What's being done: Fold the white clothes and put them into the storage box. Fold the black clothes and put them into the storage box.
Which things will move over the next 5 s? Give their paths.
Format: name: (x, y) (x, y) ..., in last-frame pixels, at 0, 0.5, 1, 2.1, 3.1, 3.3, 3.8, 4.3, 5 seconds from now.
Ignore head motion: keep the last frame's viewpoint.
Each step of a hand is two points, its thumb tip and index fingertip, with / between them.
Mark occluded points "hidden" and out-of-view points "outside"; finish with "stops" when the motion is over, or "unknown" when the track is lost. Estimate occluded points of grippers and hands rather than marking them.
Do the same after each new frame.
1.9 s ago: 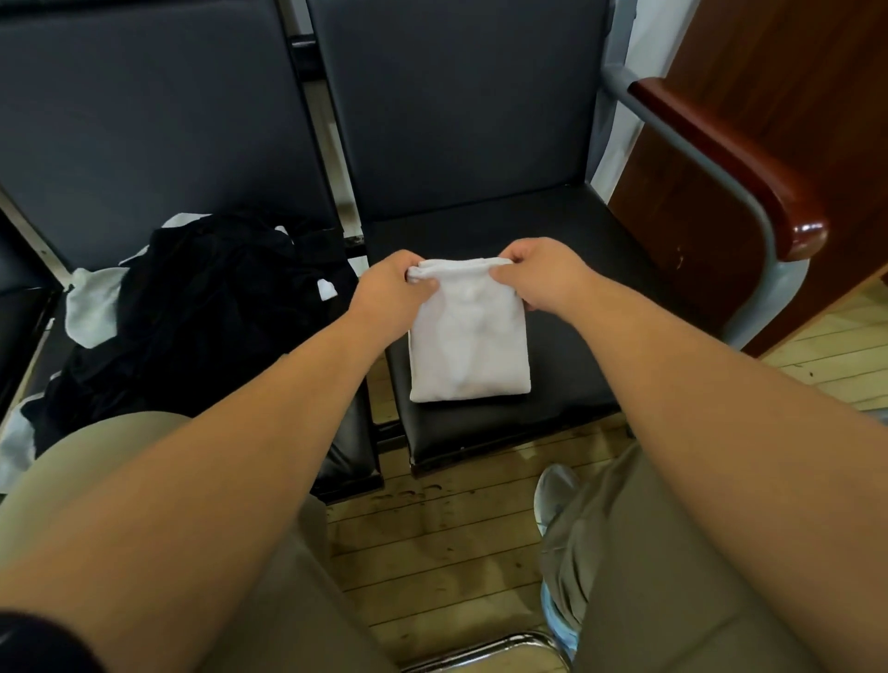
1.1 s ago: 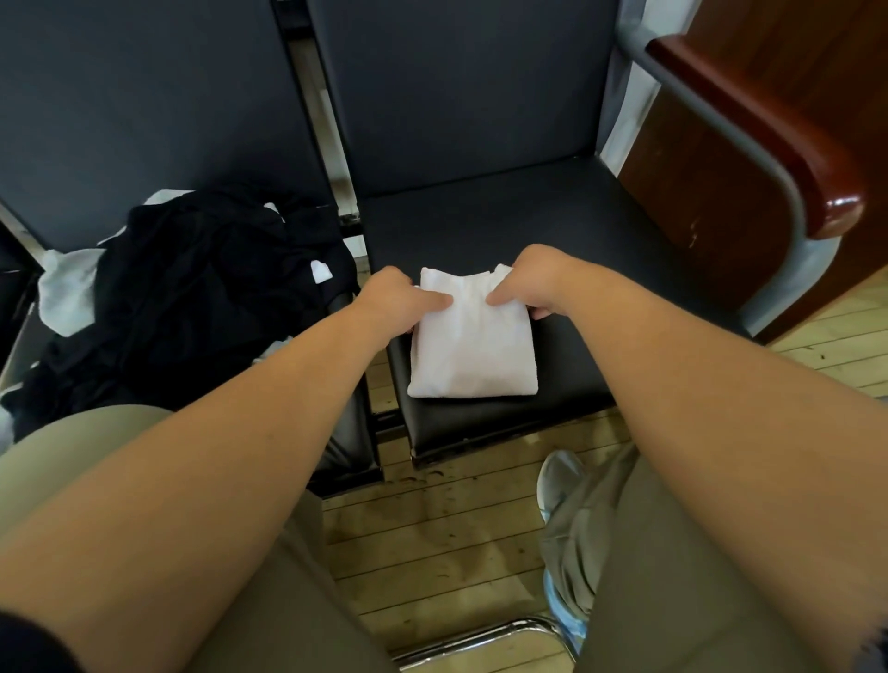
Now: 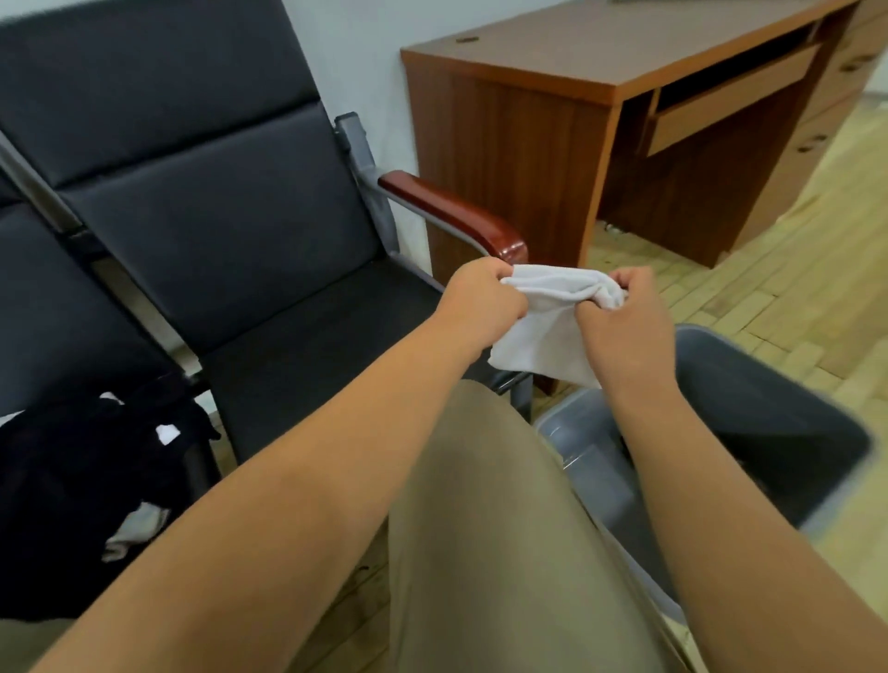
folded white garment: (551, 322) (699, 360) (690, 395) (704, 409) hidden hidden hidden hidden hidden
black sleeveless top: (62, 472) (62, 472) (62, 472) (62, 472) (64, 480) (68, 474) (65, 484) (55, 510) (177, 420)
left hand: (518, 308)/(520, 281) (656, 326)/(654, 327) (654, 366)/(681, 368) (545, 334)/(546, 338) (23, 474)/(35, 454) (16, 510)/(10, 479) (0, 525)/(6, 491) (4, 456)/(12, 437) (49, 438)/(43, 458)
right hand: (586, 296)/(606, 281) (729, 354)/(732, 345) (712, 408)/(703, 400) (591, 304)/(583, 303) (146, 424)/(140, 437) (145, 427)/(140, 442) (115, 444)/(112, 461) (69, 471)/(37, 422) (136, 340)/(128, 344)

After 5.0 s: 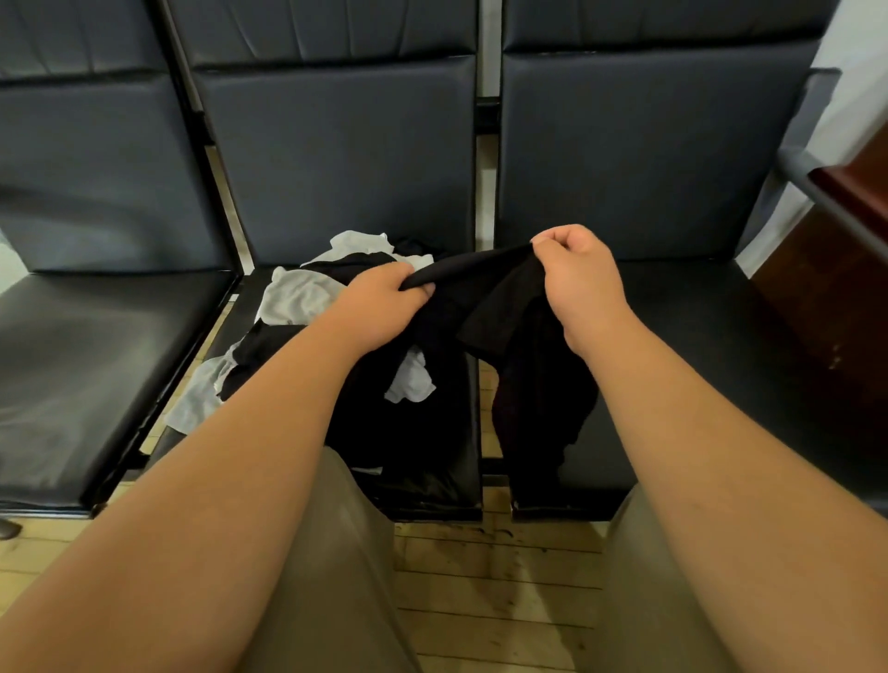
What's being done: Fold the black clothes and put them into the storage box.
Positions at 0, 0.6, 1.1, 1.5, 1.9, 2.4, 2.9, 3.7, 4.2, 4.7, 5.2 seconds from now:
black sleeveless top: (506, 326) (552, 335) (550, 379) (556, 368) (565, 370) (566, 364) (571, 386) (580, 371) (617, 463) (646, 477) (657, 522)
left hand: (432, 285)/(419, 299) (539, 325)/(520, 316) (550, 247)/(532, 286) (543, 322)/(533, 291) (515, 302)/(518, 305) (485, 289)/(493, 289) (560, 278)/(559, 289) (487, 310)/(482, 319) (608, 438)/(614, 447) (628, 385)/(628, 390) (642, 472)/(622, 486)
right hand: (547, 239)/(535, 238) (608, 251)/(600, 239) (578, 294)/(557, 257) (619, 259)/(595, 258) (618, 298)/(638, 272) (642, 275)/(628, 295) (545, 328)/(553, 267) (774, 251)/(751, 253) (693, 434)/(671, 434) (811, 364)/(787, 341) (779, 478)/(768, 456)

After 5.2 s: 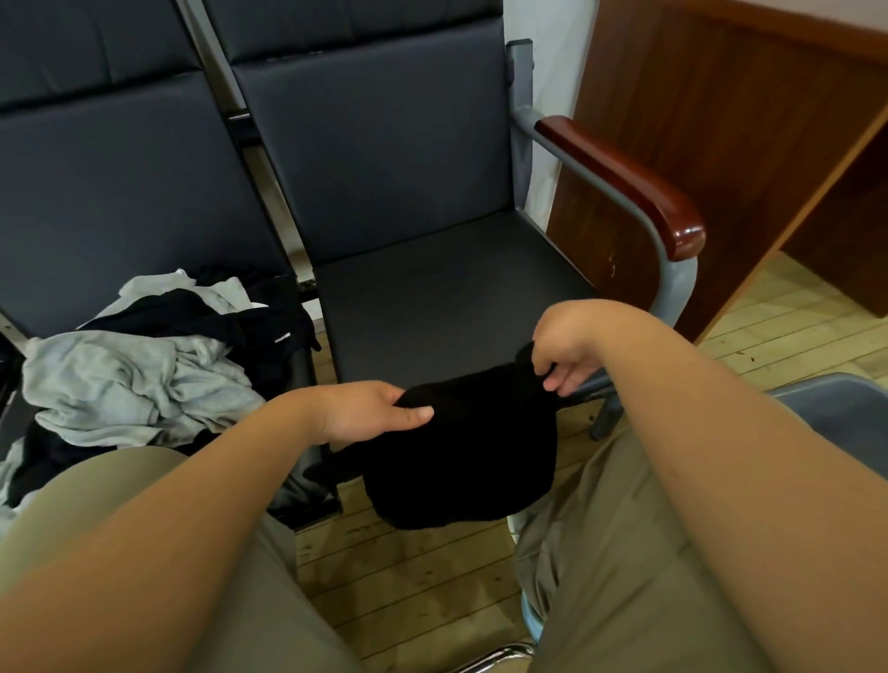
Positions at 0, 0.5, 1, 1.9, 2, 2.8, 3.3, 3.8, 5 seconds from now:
black sleeveless top: (465, 444) (482, 365) (476, 371) (437, 399) (438, 404) (498, 394) (495, 372) (478, 344) (465, 359)
left hand: (435, 408)/(432, 426) (361, 314)/(370, 329) (341, 329)/(344, 339) (361, 294)/(364, 308) (356, 295)/(362, 310) (429, 310)/(439, 323) (390, 286)/(402, 295) (350, 271)/(357, 276) (394, 312)/(367, 294)
right hand: (544, 372)/(540, 358) (645, 222)/(635, 203) (635, 197)/(628, 185) (502, 292)/(490, 295) (528, 285)/(516, 288) (634, 275)/(631, 270) (642, 244)/(643, 232) (572, 205)/(587, 196) (489, 277)/(507, 252)

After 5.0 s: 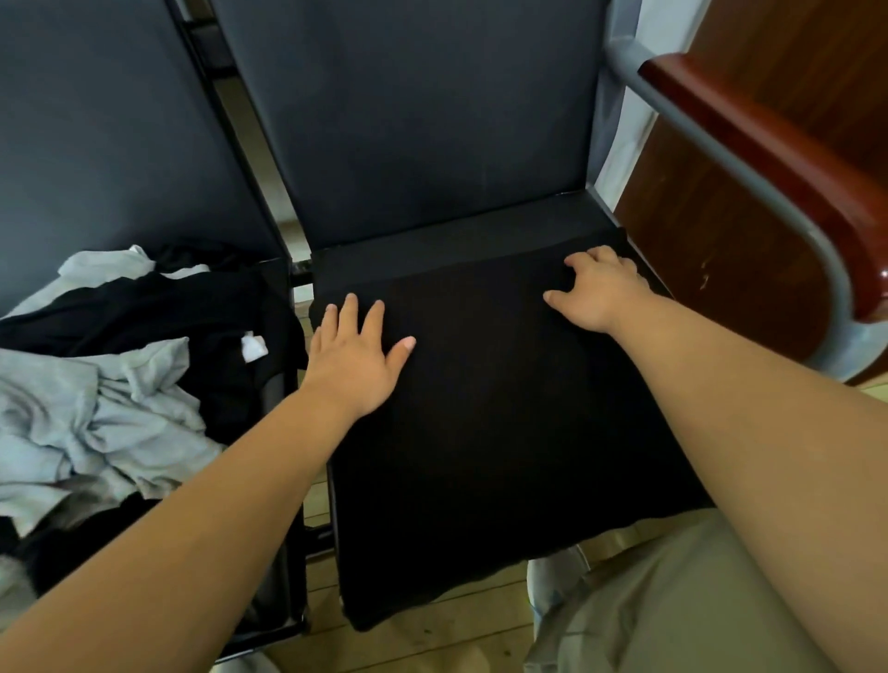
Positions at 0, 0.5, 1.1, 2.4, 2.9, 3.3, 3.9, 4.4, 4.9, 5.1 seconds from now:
black sleeveless top: (499, 416) (493, 405) (486, 396) (498, 424) (501, 419) (501, 412) (506, 454) stops
left hand: (408, 335)/(375, 302) (406, 308)/(375, 276) (411, 308)/(379, 277) (555, 517)/(544, 544) (512, 619)/(467, 595) (513, 625)/(482, 610) outside/(524, 655) outside (515, 661)/(511, 648) (515, 660)/(511, 651)
right hand: (545, 292)/(573, 256) (546, 266)/(563, 235) (534, 277)/(564, 246) (669, 419)/(676, 419) (661, 558)/(688, 528) (644, 567)/(660, 533) (689, 613)/(677, 580) (673, 605)/(678, 588) (644, 625)/(668, 606) (656, 663)/(681, 619)

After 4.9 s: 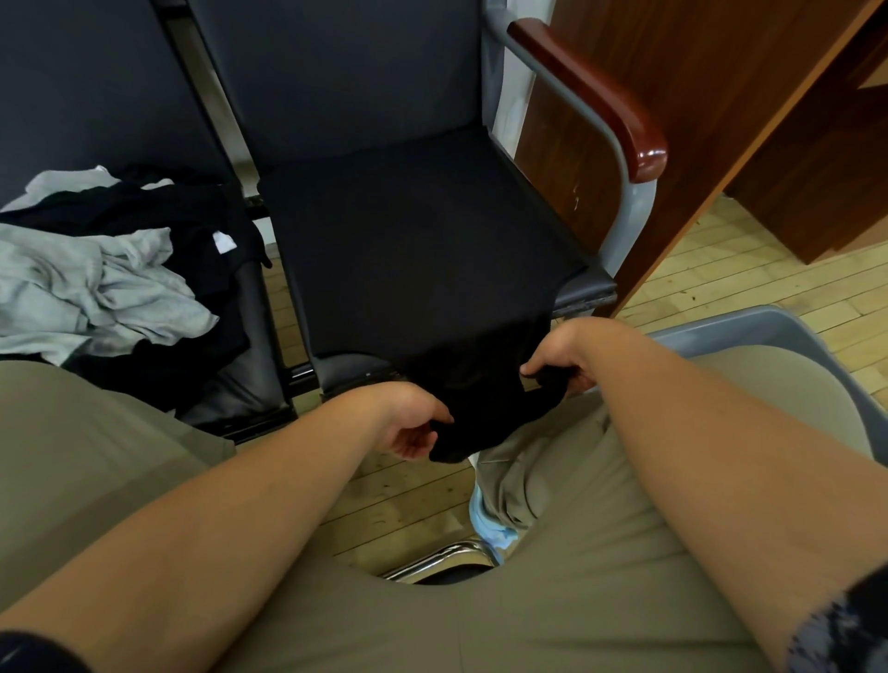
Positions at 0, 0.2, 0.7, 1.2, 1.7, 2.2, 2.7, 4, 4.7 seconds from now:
black sleeveless top: (423, 275) (424, 274) (422, 272) (423, 262) (421, 266) (420, 266) (421, 267) (427, 211) (401, 217)
left hand: (444, 420)/(442, 422) (444, 421)/(443, 424) (437, 423)/(440, 433) (429, 415)/(428, 422) (424, 410)/(420, 415) (429, 408)/(423, 411) (433, 415)/(424, 417) (375, 179)/(377, 189) (337, 169)/(345, 184)
right hand: (521, 377)/(538, 374) (525, 388)/(545, 377) (558, 375)/(561, 370) (527, 367)/(531, 363) (503, 358)/(517, 345) (489, 366)/(505, 351) (506, 380)/(515, 364) (476, 148)/(481, 147) (439, 159)/(433, 150)

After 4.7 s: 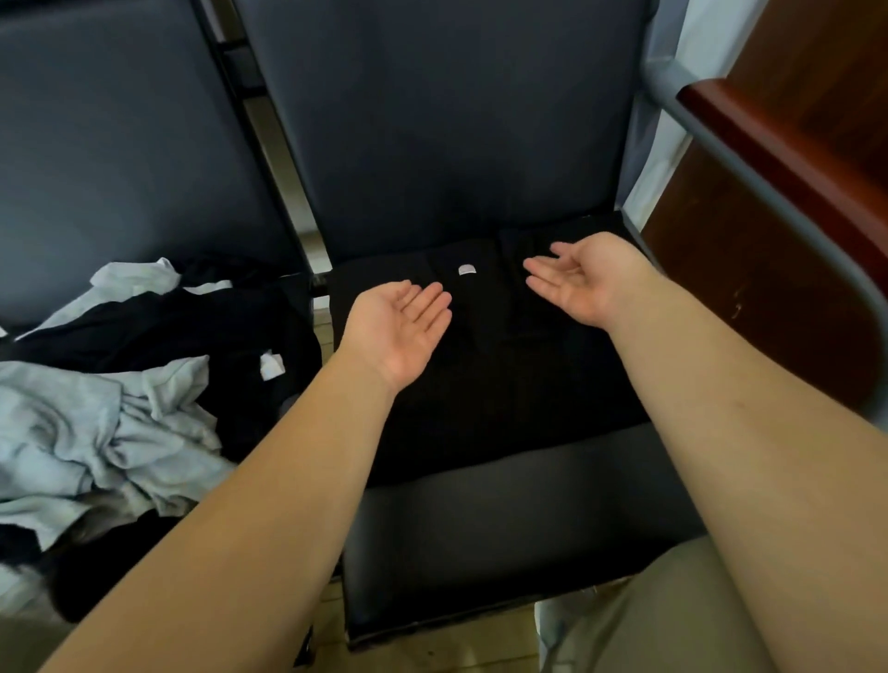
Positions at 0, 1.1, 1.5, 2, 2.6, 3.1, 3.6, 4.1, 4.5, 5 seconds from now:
black sleeveless top: (493, 354) (501, 359) (493, 354) (462, 420) (496, 407) (485, 399) (462, 407) (495, 396) (479, 400) (469, 410)
left hand: (416, 293)/(425, 299) (356, 435)/(346, 402) (398, 456)/(421, 438) (366, 531)/(339, 521) (362, 516)/(343, 512) (354, 519)/(339, 527) (318, 503)/(310, 490) (454, 499)/(448, 498) (438, 493)/(432, 414) (388, 457)/(404, 419)
right hand: (557, 279)/(548, 256) (636, 349)/(665, 302) (544, 411)/(562, 392) (487, 442)/(516, 429) (329, 358)/(339, 361) (331, 337)/(343, 321) (360, 271)/(357, 269) (446, 272)/(434, 261) (445, 281)/(434, 278) (485, 300)/(465, 302)

